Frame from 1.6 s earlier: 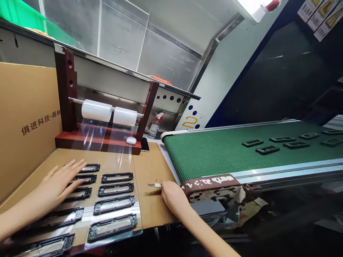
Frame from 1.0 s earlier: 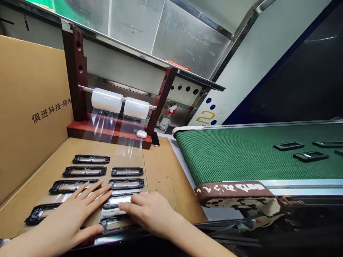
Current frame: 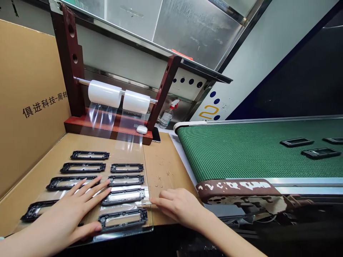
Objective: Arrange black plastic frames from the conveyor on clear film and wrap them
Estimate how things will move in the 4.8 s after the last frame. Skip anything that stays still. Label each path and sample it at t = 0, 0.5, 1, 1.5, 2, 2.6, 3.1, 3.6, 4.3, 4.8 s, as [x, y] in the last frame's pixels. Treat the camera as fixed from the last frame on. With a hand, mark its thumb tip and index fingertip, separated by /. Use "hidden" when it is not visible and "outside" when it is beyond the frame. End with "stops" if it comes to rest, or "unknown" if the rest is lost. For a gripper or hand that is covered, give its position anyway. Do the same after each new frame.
small craft knife: [147, 206] [146, 188] [139, 187] [133, 186] [151, 186] hidden hidden hidden hidden [137, 174]
left hand: [101, 218]/[114, 188] [106, 195]/[114, 173] [109, 196]/[115, 174] [108, 196]/[114, 174] [107, 196]/[114, 175] [110, 177]/[115, 162] [110, 178]/[115, 163] unknown
right hand: [158, 205]/[151, 201] [156, 191]/[148, 187] [124, 188]/[119, 185] [142, 187]/[136, 183] [158, 186]/[154, 182] [130, 174]/[124, 170] [132, 174]/[127, 171] [132, 173]/[126, 171] [133, 174]/[128, 171] [141, 174]/[137, 171]

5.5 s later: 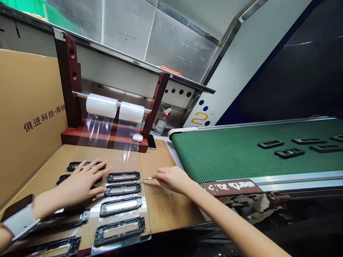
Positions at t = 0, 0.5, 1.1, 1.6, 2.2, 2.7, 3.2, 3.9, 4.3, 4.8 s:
small craft knife: [151, 178] hidden hidden [96, 223] [85, 212] [77, 203] [107, 199] [91, 189] [82, 184] [107, 183]
left hand: [105, 183]/[109, 167] [8, 246]/[30, 211] [12, 248]/[41, 210] [11, 246]/[38, 208] [34, 213]/[54, 192] [34, 214]/[53, 193] [39, 207]/[53, 188] [51, 188]/[65, 176] stops
right hand: [158, 178]/[154, 177] [78, 231]/[68, 219] [70, 233]/[55, 227] [113, 221]/[103, 218] [63, 204]/[55, 200] [89, 200]/[80, 199] [120, 195]/[111, 196] [75, 181]/[64, 181] [94, 181]/[84, 180] [117, 179]/[110, 179]

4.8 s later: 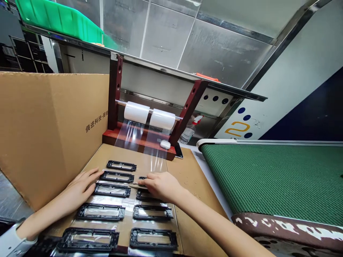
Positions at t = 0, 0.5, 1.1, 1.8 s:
small craft knife: [138, 186] hidden hidden [125, 172]
left hand: [93, 180]/[102, 171] [103, 171]/[104, 162] stops
right hand: [147, 184]/[140, 183] [129, 170]/[122, 166] [115, 168]/[109, 166] [132, 170]/[126, 168]

